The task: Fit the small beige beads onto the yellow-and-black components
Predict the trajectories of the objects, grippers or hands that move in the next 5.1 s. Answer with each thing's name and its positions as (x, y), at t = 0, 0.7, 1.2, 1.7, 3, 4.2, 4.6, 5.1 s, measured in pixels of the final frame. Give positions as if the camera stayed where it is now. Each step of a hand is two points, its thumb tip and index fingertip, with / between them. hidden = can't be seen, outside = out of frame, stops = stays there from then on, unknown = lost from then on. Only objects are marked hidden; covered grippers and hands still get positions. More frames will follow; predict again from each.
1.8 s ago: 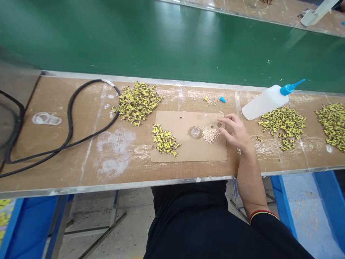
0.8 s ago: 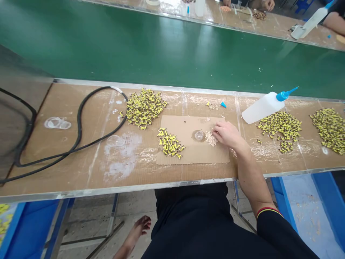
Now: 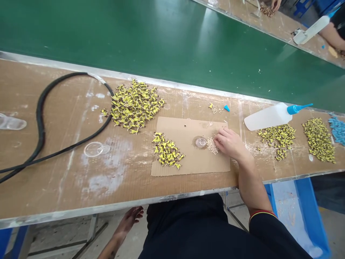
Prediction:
yellow-and-black component: hidden hidden hidden hidden (170, 129) (193, 130) (189, 130) (190, 132)
left hand: (144, 206)/(142, 211) (148, 209)/(146, 213) (158, 185)/(156, 182) (154, 133)/(155, 132) (168, 129)/(170, 129) (194, 125)/(196, 124) (189, 127)/(192, 126) (189, 128)/(193, 128)
right hand: (215, 137)/(215, 142) (223, 110)/(220, 114) (233, 121)/(228, 119) (231, 133)/(228, 138) (226, 143)/(225, 145) (225, 145)/(222, 147) (224, 144)/(222, 146) (221, 143)/(220, 146)

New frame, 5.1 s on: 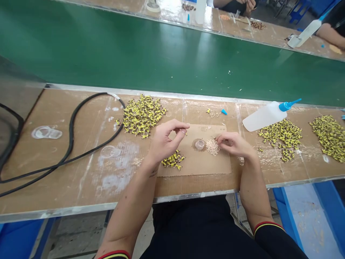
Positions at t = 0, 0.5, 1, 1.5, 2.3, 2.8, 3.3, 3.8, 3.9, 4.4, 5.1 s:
yellow-and-black component: (187, 134) (186, 134) (191, 137) (196, 140) (208, 149) hidden hidden hidden hidden (152, 114) (162, 114)
left hand: (185, 130)/(190, 130) (185, 130)/(189, 130) (206, 148)/(211, 149) (196, 138)/(199, 140) (207, 149)/(211, 150) (209, 150)/(211, 153) (210, 153)/(211, 153) (183, 133)/(182, 140) (145, 118)/(148, 132) (150, 114)/(151, 111) (164, 118)/(162, 116)
right hand: (220, 145)/(219, 147) (218, 146)/(217, 149) (218, 147)/(220, 147) (218, 145)/(217, 148) (213, 150)/(214, 151) (209, 151)/(209, 152) (211, 152)/(210, 152) (216, 149)/(216, 149) (217, 145)/(218, 146) (209, 143)/(207, 146) (207, 145)/(206, 147)

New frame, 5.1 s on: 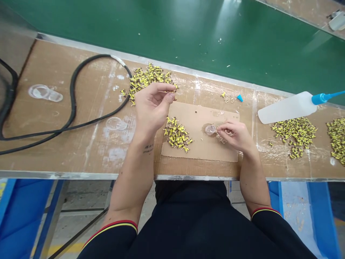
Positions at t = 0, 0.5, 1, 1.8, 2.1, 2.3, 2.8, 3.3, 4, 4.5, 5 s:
yellow-and-black component: (176, 89) (176, 88) (200, 114) (222, 133) (222, 133) (221, 133) (221, 135) (222, 132) (223, 135) (222, 139) (228, 140)
left hand: (178, 93)/(175, 90) (176, 95)/(175, 91) (200, 114)/(200, 112) (220, 135)/(221, 127) (220, 135)/(221, 127) (219, 135)/(221, 127) (217, 136)/(228, 136) (221, 134)/(214, 125) (225, 139)/(217, 136) (227, 145)/(217, 142) (124, 73)/(114, 77)
right hand: (218, 131)/(216, 133) (218, 130)/(216, 133) (229, 128)/(228, 132) (225, 134)/(225, 137) (224, 133)/(223, 136) (223, 133)/(223, 136) (221, 135)/(221, 137) (222, 133)/(220, 131) (226, 134)/(226, 126) (224, 138)/(226, 128) (231, 137)/(235, 128)

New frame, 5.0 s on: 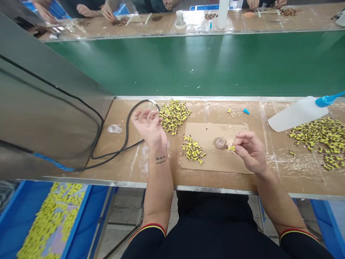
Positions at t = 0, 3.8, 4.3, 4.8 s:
left hand: (155, 111)/(150, 114) (197, 161)/(195, 139) (208, 159)/(205, 141) (212, 155)/(212, 136)

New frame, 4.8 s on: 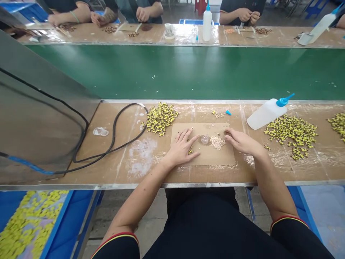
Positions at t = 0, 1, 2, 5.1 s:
left hand: (199, 153)/(198, 137) (199, 148)/(197, 152) (207, 144)/(205, 146) (188, 130)/(185, 127)
right hand: (225, 137)/(223, 134) (226, 131)/(225, 133) (207, 146)/(204, 146) (217, 133)/(216, 135)

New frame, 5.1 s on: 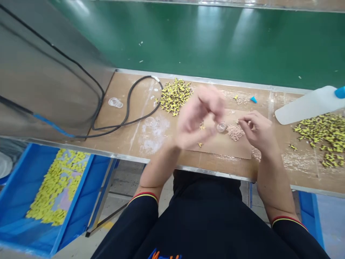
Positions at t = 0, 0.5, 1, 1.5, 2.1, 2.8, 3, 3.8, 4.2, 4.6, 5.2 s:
yellow-and-black component: hidden hidden hidden hidden (193, 108) (227, 124) (229, 126) (230, 130) (230, 130) (229, 132) (229, 128)
left hand: (209, 111)/(206, 107) (193, 114)/(195, 115) (192, 116)/(193, 118) (191, 112)/(193, 113) (190, 108)/(195, 109) (224, 127)/(227, 120) (226, 130)/(226, 121) (224, 133)/(225, 124) (225, 134)/(228, 127) (226, 134)/(227, 129) (229, 130)/(219, 119)
right hand: (239, 121)/(237, 123) (232, 124)/(232, 128) (230, 125)/(231, 129) (230, 125)/(232, 129) (230, 125)/(231, 128) (236, 129)/(235, 132) (237, 130)/(235, 133) (235, 131)/(232, 134) (234, 132)/(232, 135) (233, 133)/(231, 135) (232, 130)/(232, 134)

